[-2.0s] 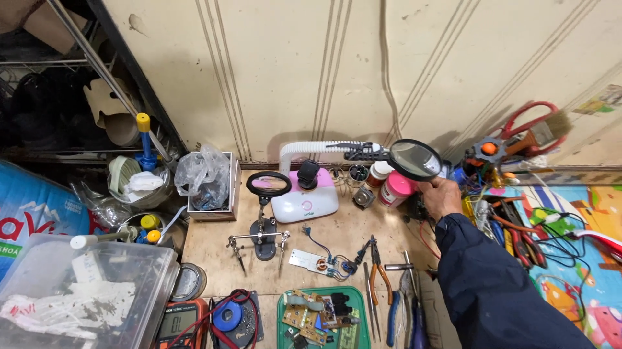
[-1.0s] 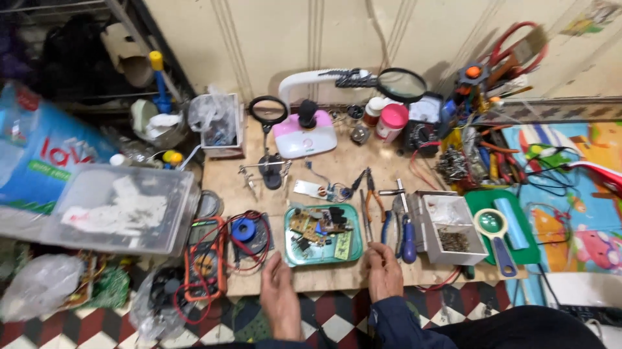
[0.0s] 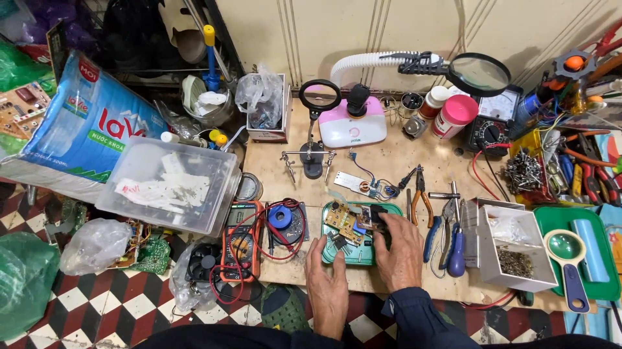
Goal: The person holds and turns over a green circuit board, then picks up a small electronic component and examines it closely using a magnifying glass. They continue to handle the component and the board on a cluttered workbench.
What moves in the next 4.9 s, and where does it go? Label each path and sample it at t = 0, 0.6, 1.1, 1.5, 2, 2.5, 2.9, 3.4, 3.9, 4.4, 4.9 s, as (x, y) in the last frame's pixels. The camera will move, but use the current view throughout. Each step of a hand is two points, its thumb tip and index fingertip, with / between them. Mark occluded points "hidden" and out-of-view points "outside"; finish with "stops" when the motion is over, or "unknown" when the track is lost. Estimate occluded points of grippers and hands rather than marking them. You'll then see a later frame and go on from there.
small green circuit board with black jacks and ribbon cable: (372, 217) (361, 240) (371, 245) (373, 244) (375, 244) (377, 243) (380, 242) (375, 245) (370, 248) (376, 251) (366, 256)
left hand: (339, 252)/(326, 236) (345, 253)/(339, 239) (355, 258)/(345, 242) (355, 261)/(348, 241) (355, 262)/(348, 241) (358, 264)/(348, 242) (362, 268)/(353, 243) (354, 265)/(347, 241) (360, 267)/(342, 246) (354, 261)/(353, 239) (357, 260)/(345, 249)
right hand: (378, 234)/(381, 214) (362, 271)/(371, 251) (391, 278)/(391, 268) (392, 278)/(391, 267) (396, 274)/(389, 273) (402, 271)/(389, 274) (401, 271)/(390, 275) (394, 276)/(388, 275) (384, 283)/(381, 277) (405, 273)/(396, 277) (399, 272)/(387, 276)

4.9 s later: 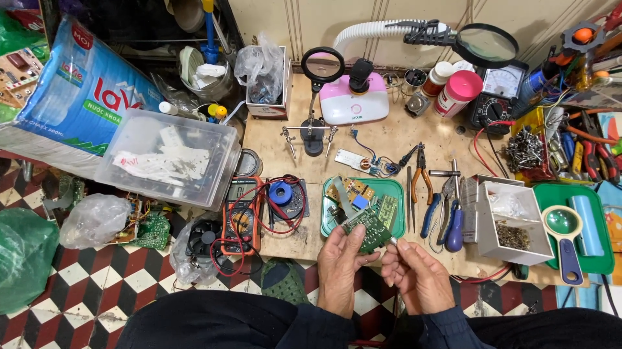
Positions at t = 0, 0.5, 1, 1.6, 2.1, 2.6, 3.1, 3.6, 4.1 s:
small green circuit board with black jacks and ribbon cable: (367, 231) (365, 230) (365, 229) (372, 222) (373, 220) (369, 224) (372, 224) (346, 215) (346, 217)
left hand: (360, 229)/(347, 222) (359, 229)/(356, 227) (357, 229)/(343, 221) (355, 228)/(361, 223) (355, 229)/(357, 218) (358, 227)/(361, 219) (369, 230)/(368, 220) (341, 229)/(334, 220) (346, 229)/(334, 221)
right hand: (401, 243)/(389, 247) (398, 243)/(388, 251) (394, 246)/(386, 250) (377, 257)/(377, 254) (379, 256)/(378, 251) (381, 257)/(376, 252) (379, 257)/(376, 254) (380, 254)/(373, 251) outside

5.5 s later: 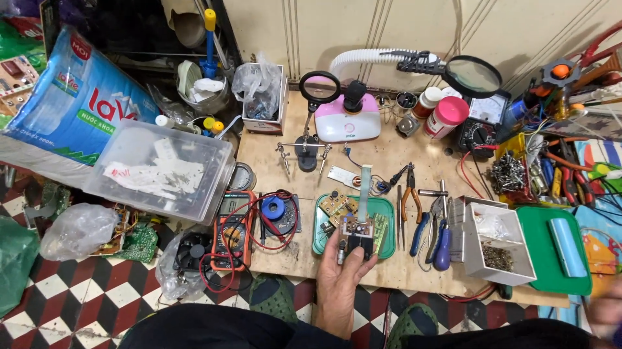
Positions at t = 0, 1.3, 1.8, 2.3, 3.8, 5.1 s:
small green circuit board with black jacks and ribbon cable: (357, 238) (368, 239) (370, 239) (371, 238) (363, 236) (363, 238)
left hand: (357, 248)/(338, 228) (368, 257)/(354, 234) (371, 258)/(358, 235) (370, 258)/(360, 235) (371, 260)/(352, 239) (367, 259)/(348, 240)
right hand: (600, 282)/(604, 297) (370, 280)/(359, 274) (373, 278)/(363, 270) (372, 278)/(362, 270) (367, 284)/(357, 275) (365, 285)/(354, 276)

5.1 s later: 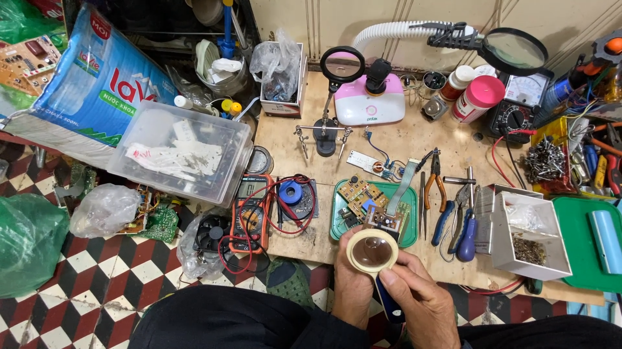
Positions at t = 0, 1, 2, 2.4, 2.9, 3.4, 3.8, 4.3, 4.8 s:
small green circuit board with black jacks and ribbon cable: (383, 227) (372, 236) (376, 236) (379, 236) (386, 237) stops
handheld magnifying glass with cream rim and blue handle: (380, 274) (454, 248) (421, 255) (424, 254) (436, 252) stops
left hand: (387, 249)/(367, 228) (372, 241)/(362, 213) (375, 244)/(365, 215) (379, 245)/(368, 220) (382, 249)/(378, 235) (386, 252)/(380, 240) (386, 252)/(381, 239) (387, 244)/(380, 218) (376, 241)/(373, 217)
right hand: (384, 275)/(373, 265) (460, 248)/(446, 241) (428, 255)/(420, 245) (431, 253)/(429, 239) (447, 252)/(437, 235) stops

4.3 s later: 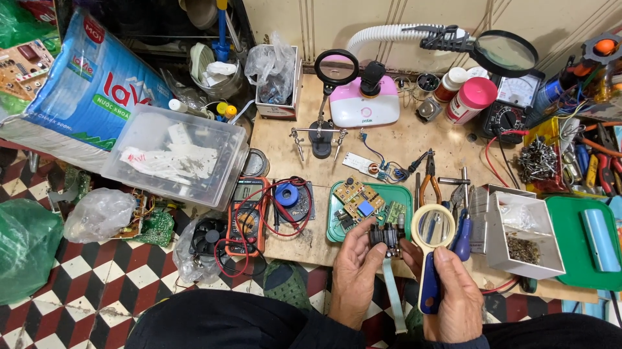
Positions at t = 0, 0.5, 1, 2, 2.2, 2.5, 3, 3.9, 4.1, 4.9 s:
small green circuit board with black jacks and ribbon cable: (385, 238) (385, 240) (386, 242) (391, 237) (391, 237) (392, 239) (397, 242) (399, 236) stops
handheld magnifying glass with cream rim and blue handle: (431, 253) (433, 253) (433, 252) (442, 251) (441, 251) (442, 250) (442, 267) (399, 287) stops
left hand: (382, 244)/(375, 219) (372, 242)/(369, 217) (380, 242)/(374, 224) (388, 250)/(385, 238) (387, 249)/(385, 237) (387, 250)/(385, 237) (392, 252)/(387, 241) (401, 258)/(388, 241) stops
right hand: (441, 252)/(429, 236) (442, 251)/(431, 236) (444, 252)/(430, 237) (454, 249)/(441, 232) (453, 249)/(439, 233) (454, 249)/(440, 235) (451, 266)/(430, 257) (401, 287)/(392, 281) stops

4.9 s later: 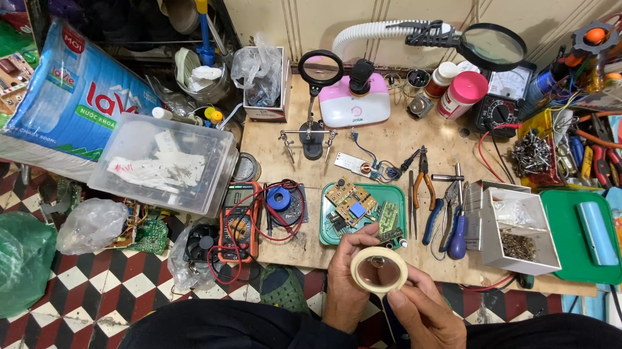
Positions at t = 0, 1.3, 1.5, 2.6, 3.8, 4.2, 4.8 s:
small green circuit board with black jacks and ribbon cable: (390, 238) (380, 252) (378, 250) (375, 249) stops
handheld magnifying glass with cream rim and blue handle: (389, 295) (442, 263) (421, 267) (402, 275) (401, 282) stops
left hand: (389, 261)/(377, 245) (373, 248)/(372, 231) (372, 246)/(370, 229) (371, 244)/(368, 228) stops
right hand: (390, 294)/(383, 283) (451, 259)/(438, 249) (428, 265)/(421, 252) (406, 272)/(397, 262) (406, 280)/(395, 268) stops

